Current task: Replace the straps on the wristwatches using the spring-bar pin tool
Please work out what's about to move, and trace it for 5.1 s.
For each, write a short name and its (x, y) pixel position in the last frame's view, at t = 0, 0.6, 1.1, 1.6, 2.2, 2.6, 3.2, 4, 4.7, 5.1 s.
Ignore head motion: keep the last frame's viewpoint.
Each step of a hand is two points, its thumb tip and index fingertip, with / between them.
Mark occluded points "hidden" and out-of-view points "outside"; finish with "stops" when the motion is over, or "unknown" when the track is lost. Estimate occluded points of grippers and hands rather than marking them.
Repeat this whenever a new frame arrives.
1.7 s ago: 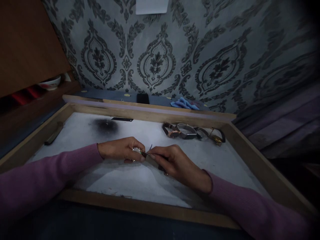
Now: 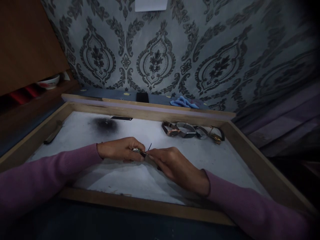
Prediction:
right hand: (150, 157)/(147, 166) (150, 157)/(147, 164) (149, 157)/(146, 163) (149, 156)/(147, 165) (148, 156)/(147, 165) (148, 156)/(147, 164) (151, 155)/(145, 160) (150, 155)/(146, 161) (150, 154)/(145, 160) (151, 153)/(144, 158)

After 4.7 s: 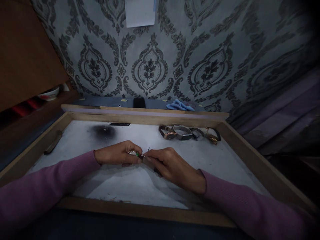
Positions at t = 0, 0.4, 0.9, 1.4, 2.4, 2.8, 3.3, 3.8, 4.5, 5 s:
left hand: (144, 163)/(142, 167) (144, 163)/(143, 166) (146, 161)/(143, 165) (147, 157)/(141, 161) (148, 158)/(142, 162) (146, 158)/(141, 162) (146, 158)/(140, 162) (146, 160)/(141, 163) (148, 161)/(142, 166) (147, 162)/(143, 166)

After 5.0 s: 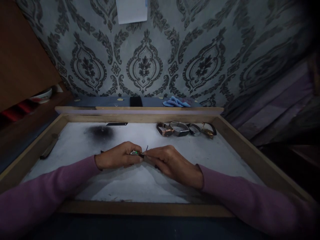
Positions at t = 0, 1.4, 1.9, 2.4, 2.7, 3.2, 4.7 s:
metal mesh watch strap: (149, 160) (149, 162) (148, 161) (148, 162) (148, 162) (149, 160) (149, 153)
left hand: (146, 161)/(143, 165) (145, 162)/(142, 167) (144, 162)/(143, 167) (144, 163)/(143, 168) (145, 162)/(143, 168) (145, 159)/(140, 165) (142, 162)/(137, 158)
right hand: (146, 157)/(147, 166) (148, 158)/(147, 165) (155, 158)/(146, 160) (156, 158)/(144, 160) (153, 158)/(145, 162) (157, 151)/(145, 151) (149, 151)/(147, 153)

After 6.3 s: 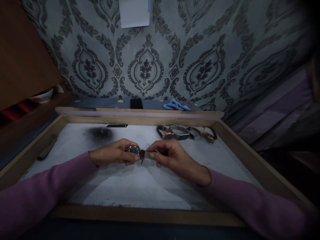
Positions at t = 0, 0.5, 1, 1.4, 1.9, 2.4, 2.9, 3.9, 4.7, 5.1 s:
right hand: (146, 155)/(146, 155) (149, 154)/(139, 149) (149, 152)/(142, 148) (149, 153)/(141, 152) (150, 153)/(141, 151) (151, 153)/(141, 151) (150, 153)/(141, 151) (151, 153)/(141, 152) (154, 156)/(140, 159) (154, 156)/(141, 157)

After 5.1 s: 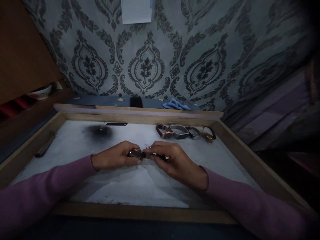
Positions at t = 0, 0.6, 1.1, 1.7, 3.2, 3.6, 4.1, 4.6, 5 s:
thin spring-bar pin tool: (154, 154) (154, 154) (153, 155) (153, 156) (145, 157) stops
left hand: (143, 163)/(137, 162) (144, 162)/(139, 163) (145, 161)/(142, 162) (142, 161)/(141, 164) (138, 159)/(138, 163) stops
right hand: (154, 155)/(140, 156) (152, 156)/(142, 158) (152, 157)/(144, 160) (150, 159)/(141, 161) (149, 159)/(140, 160) stops

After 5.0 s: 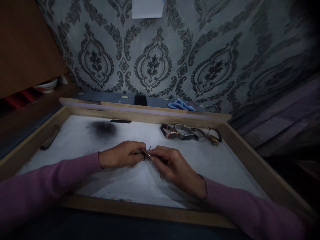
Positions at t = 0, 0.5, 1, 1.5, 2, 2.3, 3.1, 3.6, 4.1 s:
thin spring-bar pin tool: (150, 155) (149, 156) (152, 151) (152, 152) (155, 148) (153, 150) (149, 152) stops
right hand: (151, 157)/(142, 158) (151, 158)/(142, 160) (155, 152)/(154, 156) (152, 154)/(153, 160) (159, 148)/(159, 154) (152, 153)/(149, 153) (151, 154)/(145, 157) (151, 154)/(146, 160) (150, 155)/(146, 162)

